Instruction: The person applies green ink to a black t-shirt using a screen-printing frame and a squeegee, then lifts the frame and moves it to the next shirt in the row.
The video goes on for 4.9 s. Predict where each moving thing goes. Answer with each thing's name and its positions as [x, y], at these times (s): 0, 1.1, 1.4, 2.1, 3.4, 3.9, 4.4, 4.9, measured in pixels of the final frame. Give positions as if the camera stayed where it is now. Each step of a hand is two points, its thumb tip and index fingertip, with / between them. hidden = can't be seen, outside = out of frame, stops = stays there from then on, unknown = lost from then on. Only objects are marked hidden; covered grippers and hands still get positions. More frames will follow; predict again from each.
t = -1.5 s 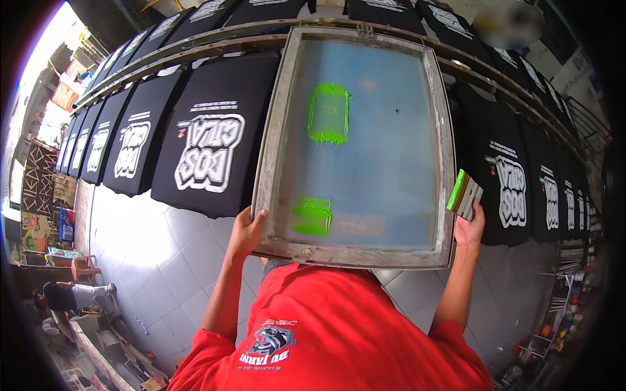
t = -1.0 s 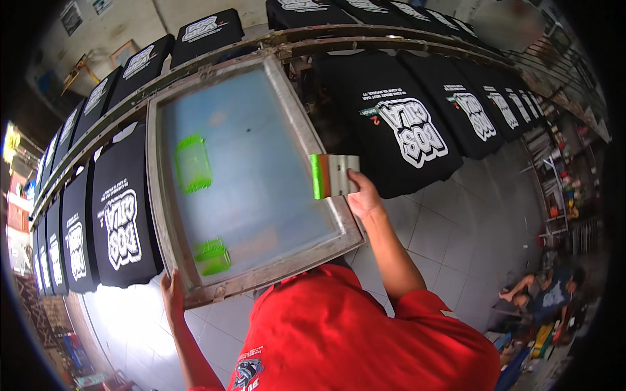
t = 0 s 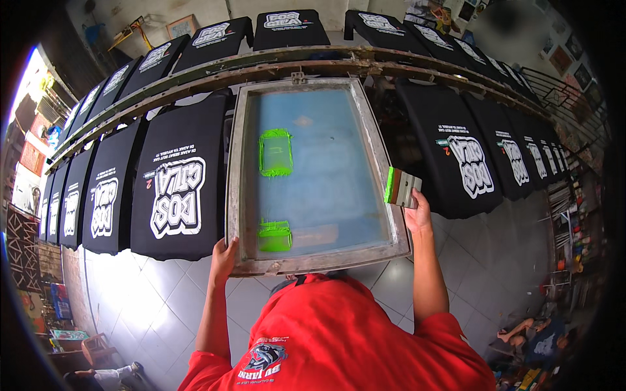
screen-printing frame with blue mesh: [313, 174] [310, 170] [310, 170] [302, 169] stops
squeegee with green-inked blade: [403, 189] [402, 187] [403, 186] [279, 133] [275, 158] [277, 173] [274, 148] [315, 151]
left hand: [235, 237]/[238, 243] [241, 237]/[243, 242] [242, 237]/[243, 239] [248, 236]/[248, 242] stops
right hand: [415, 189]/[405, 183] [414, 189]/[404, 182] [415, 188]/[408, 182] [281, 139]/[288, 128] [283, 163]/[285, 151] [284, 178]/[283, 166] [282, 151]/[282, 143] [318, 147]/[321, 148]

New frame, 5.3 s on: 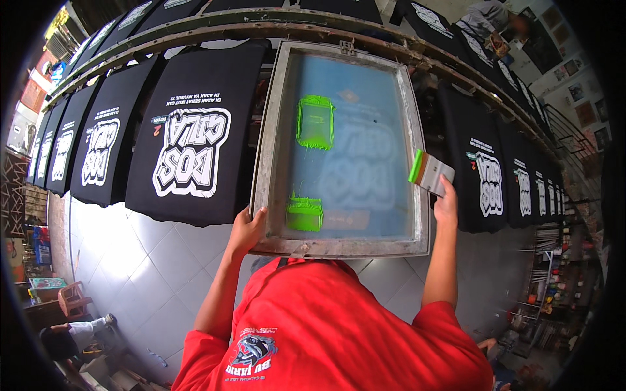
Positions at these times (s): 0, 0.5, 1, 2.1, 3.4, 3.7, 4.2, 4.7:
screen-printing frame with blue mesh: [344, 147] [321, 143] [187, 142] [176, 140] [180, 135] [171, 136] stops
squeegee with green-inked blade: [430, 173] [432, 180] [301, 173] [266, 163] [159, 100] [160, 120] [158, 107] [156, 114]
left hand: [264, 208]/[264, 214] [232, 212]/[233, 212] [128, 201]/[133, 203] [126, 193]/[131, 196] [135, 195]/[139, 200] stops
right hand: [444, 177]/[438, 172] [443, 184]/[434, 174] [309, 177]/[311, 164] [271, 166]/[273, 158] [159, 107]/[165, 96] [165, 125]/[163, 116] [162, 111]/[161, 104] [157, 120]/[162, 110]

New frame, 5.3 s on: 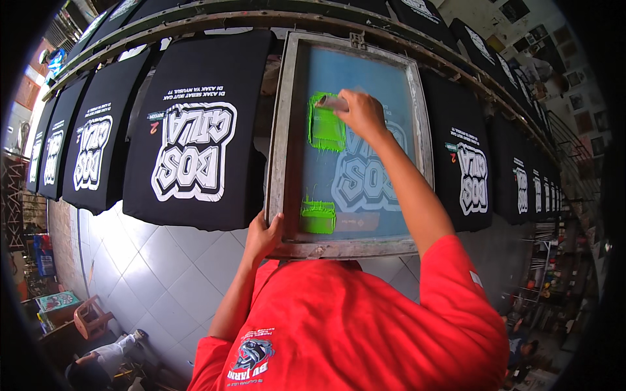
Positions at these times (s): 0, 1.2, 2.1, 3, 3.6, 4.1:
screen-printing frame with blue mesh: [352, 142] [351, 148] [359, 149] [176, 156] [169, 154] [166, 147]
squeegee with green-inked blade: [332, 103] [387, 145] [442, 186] [261, 194] [252, 186] [263, 180]
left hand: [281, 214]/[278, 217] [279, 212]/[276, 215] [270, 210]/[267, 215] [110, 214]/[114, 215] [114, 204]/[116, 203] [117, 203]/[121, 207]
right hand: [339, 112]/[343, 102] [402, 149]/[396, 147] [453, 191]/[444, 183] [276, 200]/[272, 191] [262, 191]/[261, 181] [273, 185]/[271, 174]

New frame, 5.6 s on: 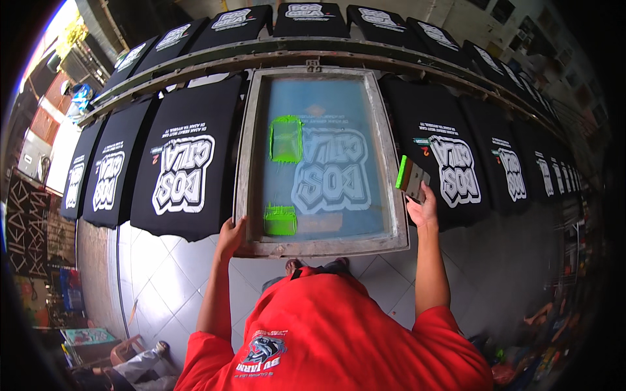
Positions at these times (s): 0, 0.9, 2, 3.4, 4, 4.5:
squeegee with green-inked blade: [412, 179] [287, 110] [287, 154] [291, 131] [287, 157] [326, 149]
right hand: [424, 183]/[416, 176] [290, 115]/[297, 103] [296, 159]/[296, 148] [299, 136]/[300, 129] [297, 159]/[297, 151] [334, 150]/[332, 153]

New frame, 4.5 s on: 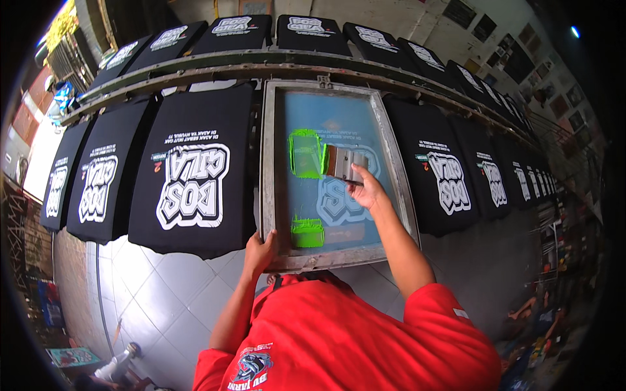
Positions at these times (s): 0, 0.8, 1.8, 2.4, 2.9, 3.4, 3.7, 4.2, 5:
squeegee with green-inked blade: [345, 164] [354, 221] [312, 248] stops
left hand: [274, 231]/[269, 236] [271, 227]/[269, 232] [257, 225]/[253, 232] [298, 216]/[287, 212] [450, 212]/[459, 228] [459, 212]/[450, 214] [456, 228]/[445, 216] [442, 228]/[436, 209] [415, 280]/[406, 285]
right hand: [353, 165]/[349, 168] [367, 229]/[362, 226] [304, 256]/[292, 262] [430, 296]/[417, 294] [469, 261]/[450, 258] [463, 239]/[470, 236] [464, 232]/[475, 223] [456, 226]/[467, 207] [434, 325]/[432, 331]

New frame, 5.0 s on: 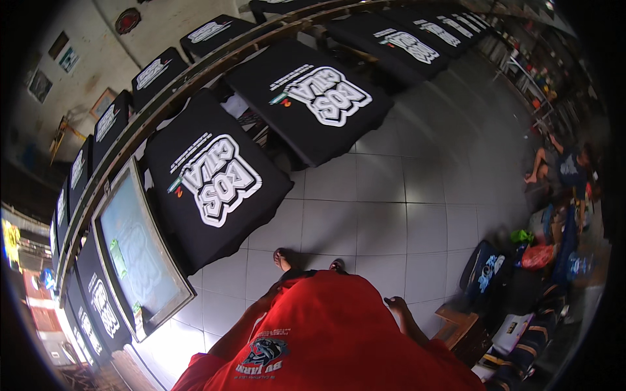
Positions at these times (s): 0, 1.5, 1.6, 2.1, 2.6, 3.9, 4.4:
screen-printing frame with blue mesh: [134, 249] [134, 249] [134, 249] [134, 249] [134, 249] [109, 299] [105, 309]
left hand: [279, 287]/[285, 290] [266, 321]/[270, 317] [249, 332]/[255, 328] [188, 375]/[198, 372] [135, 335]/[138, 332] [111, 350]/[116, 349] [107, 352]/[114, 352]
right hand: [382, 297]/[388, 302] [363, 260]/[366, 257] [339, 255]/[341, 252] [233, 297]/[237, 296] [198, 273]/[204, 264] [131, 319]/[141, 322] [126, 328]/[135, 330]

